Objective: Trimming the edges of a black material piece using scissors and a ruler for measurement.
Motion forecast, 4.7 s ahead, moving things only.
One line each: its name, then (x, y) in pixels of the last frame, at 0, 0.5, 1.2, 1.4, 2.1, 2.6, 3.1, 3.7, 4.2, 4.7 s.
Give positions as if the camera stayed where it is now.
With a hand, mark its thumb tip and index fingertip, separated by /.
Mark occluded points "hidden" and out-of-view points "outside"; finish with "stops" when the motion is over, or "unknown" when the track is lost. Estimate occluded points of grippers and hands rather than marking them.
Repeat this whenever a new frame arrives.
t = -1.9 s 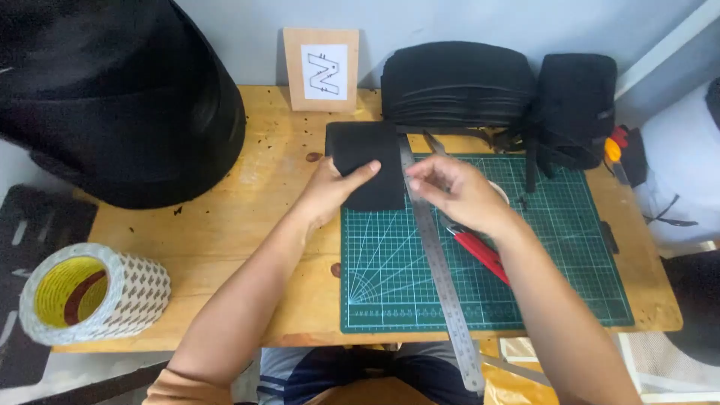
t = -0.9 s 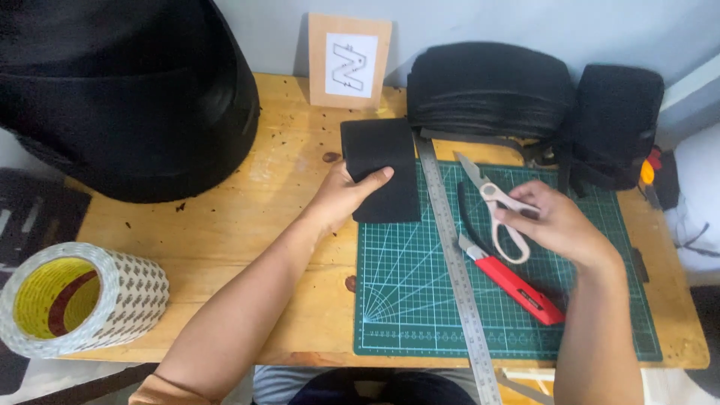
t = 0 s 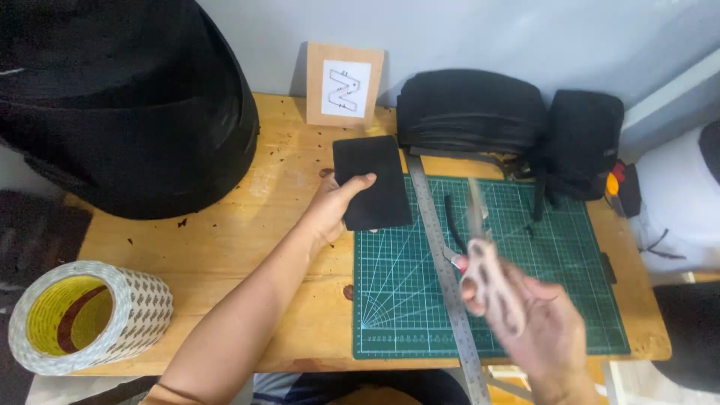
black fabric piece: (374, 180) (375, 191) (378, 195) (380, 197) (386, 202) (389, 203) (391, 206) stops
scissors with pale pink handles: (485, 261) (424, 317) (417, 296) (418, 289) (422, 279) (426, 275) (428, 276) (431, 277) (430, 286) (431, 279)
left hand: (373, 176)/(369, 172) (375, 184)/(355, 177) (381, 190)/(367, 179) (382, 192)/(372, 184) (388, 199)/(389, 190) (394, 206)/(394, 192) (397, 210)/(397, 197) stops
right hand: (523, 276)/(471, 245) (429, 363)/(420, 314) (412, 333)/(411, 287) (414, 325)/(412, 282) (417, 319)/(415, 276) (419, 311)/(418, 268) (421, 311)/(420, 269) (426, 312)/(421, 274) (427, 325)/(422, 283) (423, 316)/(423, 273)

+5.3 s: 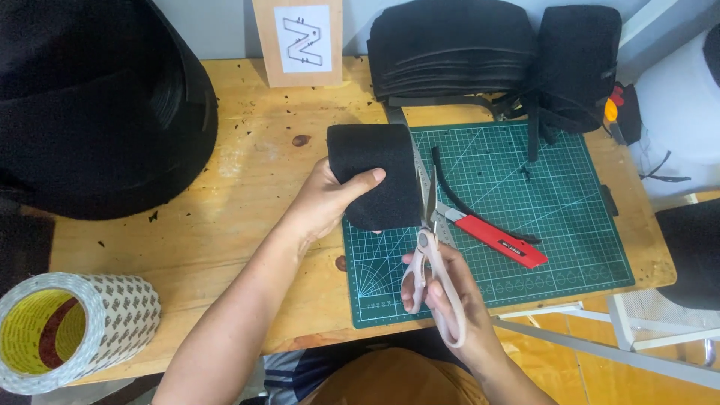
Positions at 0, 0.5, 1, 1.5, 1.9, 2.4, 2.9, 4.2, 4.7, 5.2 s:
black fabric piece: (375, 173) (375, 176) (383, 191) (385, 190) (378, 177) (375, 172) (376, 176) (394, 189) stops
scissors with pale pink handles: (429, 247) (430, 242) (461, 209) (469, 198) (465, 259) (443, 322) (431, 308) (437, 269) (439, 262) (444, 259)
left hand: (379, 174)/(378, 156) (379, 176)/(375, 158) (386, 196)/(390, 169) (389, 198)/(393, 169) (381, 182)/(383, 166) (376, 176)/(374, 156) (378, 180)/(378, 160) (406, 203)/(406, 182) (406, 200)/(406, 178) (411, 205)/(408, 184)
right hand: (431, 287)/(416, 249) (421, 276)/(421, 236) (424, 238)/(442, 212) (431, 224)/(450, 199) (437, 291)/(444, 257) (434, 360)/(425, 330) (418, 344)/(412, 310) (421, 305)/(416, 264) (420, 297)/(419, 260) (423, 292)/(424, 265)

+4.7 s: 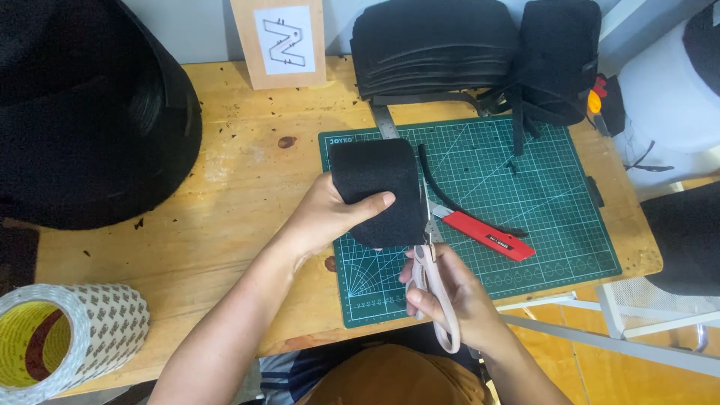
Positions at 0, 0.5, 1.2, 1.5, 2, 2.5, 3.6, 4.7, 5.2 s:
black fabric piece: (378, 189) (383, 191) (383, 192) (383, 192) (384, 193) (376, 186) (403, 187) (351, 233) (337, 239)
scissors with pale pink handles: (426, 259) (431, 255) (432, 255) (432, 253) (434, 251) (493, 223) (549, 193) (549, 193) (530, 190)
left hand: (390, 198)/(391, 175) (395, 203)/(394, 182) (395, 203)/(395, 183) (395, 204)/(393, 185) (395, 204)/(393, 182) (389, 196)/(389, 173) (403, 222)/(406, 195) (359, 164)/(358, 147) (332, 163)/(331, 161)
right hand: (408, 293)/(407, 257) (411, 289)/(412, 262) (411, 285)/(414, 260) (412, 286)/(413, 257) (415, 280)/(417, 262) (470, 255)/(482, 225) (448, 157)/(423, 152) (423, 171)/(421, 161) (522, 191)/(531, 170)

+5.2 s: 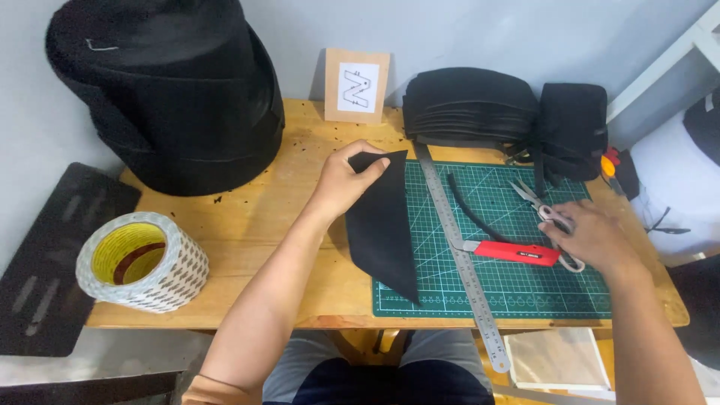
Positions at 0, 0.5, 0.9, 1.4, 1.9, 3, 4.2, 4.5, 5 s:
scissors with pale pink handles: (550, 219) (585, 185) (503, 143) (464, 144) (436, 153) (421, 169) stops
left hand: (387, 161)/(385, 160) (369, 154)/(378, 141) (387, 146)/(376, 128) (373, 157)/(369, 148) (373, 152)/(367, 143) (385, 160)/(378, 153) (394, 166)/(391, 155) (386, 170)/(386, 159) (386, 175)/(388, 159)
right hand: (543, 224)/(552, 211) (598, 178)/(566, 172) (492, 154)/(487, 135) (447, 166)/(438, 149) (460, 167)/(430, 151) (415, 204)/(417, 163) stops

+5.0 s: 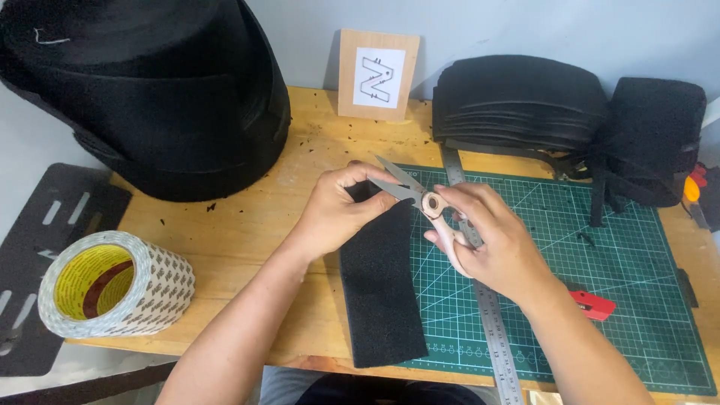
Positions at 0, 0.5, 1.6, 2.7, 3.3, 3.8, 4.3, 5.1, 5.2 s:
black fabric piece: (378, 275) (375, 275) (373, 280) (370, 284) (371, 281) (391, 289) (374, 262) (324, 246) (322, 247)
scissors with pale pink handles: (435, 209) (433, 210) (431, 216) (432, 219) (436, 213) (452, 197) (463, 191) (438, 202) (434, 206)
left hand: (396, 200)/(401, 181) (400, 201)/(403, 182) (404, 204)/(409, 191) (407, 206)/(411, 194) (402, 200)/(406, 189) (419, 216)/(414, 170) (386, 179)/(389, 175) (401, 189)/(409, 181) (404, 192)/(414, 184)
right hand: (433, 235)/(433, 184) (432, 234)/(432, 188) (425, 249)/(426, 198) (424, 253)/(425, 202) (430, 252)/(428, 216) (424, 228)/(442, 194) (435, 221)/(454, 194) (418, 235)/(429, 210) (414, 238)/(424, 214)

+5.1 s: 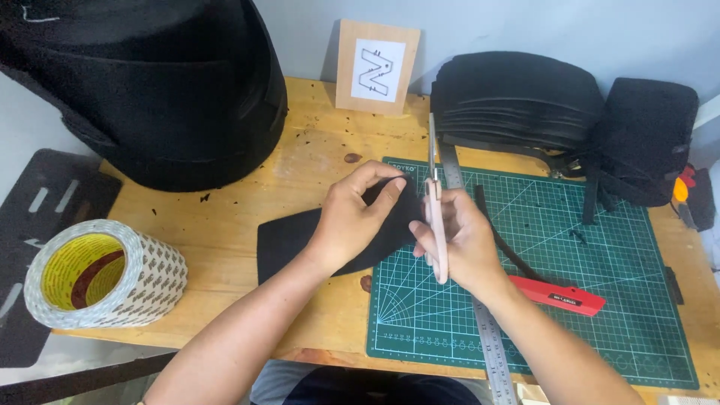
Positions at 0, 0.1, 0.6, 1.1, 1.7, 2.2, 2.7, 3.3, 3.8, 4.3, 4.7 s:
black fabric piece: (321, 239) (318, 239) (310, 235) (309, 225) (310, 220) stops
scissors with pale pink handles: (434, 197) (430, 201) (444, 195) (437, 205) (433, 208) (435, 208) (435, 210) (432, 209) stops
left hand: (398, 183)/(406, 174) (401, 186)/(412, 178) (389, 177)/(394, 170) (396, 188)/(403, 174) (396, 192)/(405, 176) (397, 193)/(406, 177) (398, 193)/(408, 177) (399, 192)/(406, 181) (400, 189)/(405, 180) (400, 194)/(409, 184) (402, 198)/(409, 188)
right hand: (414, 229)/(425, 205) (410, 232)/(421, 209) (425, 228)/(437, 189) (427, 232)/(436, 191) (426, 234)/(435, 194) (427, 238)/(435, 193) (426, 240)/(433, 196) (425, 233)/(430, 194) (422, 233)/(428, 195) (422, 235)/(425, 199) (418, 243)/(426, 200)

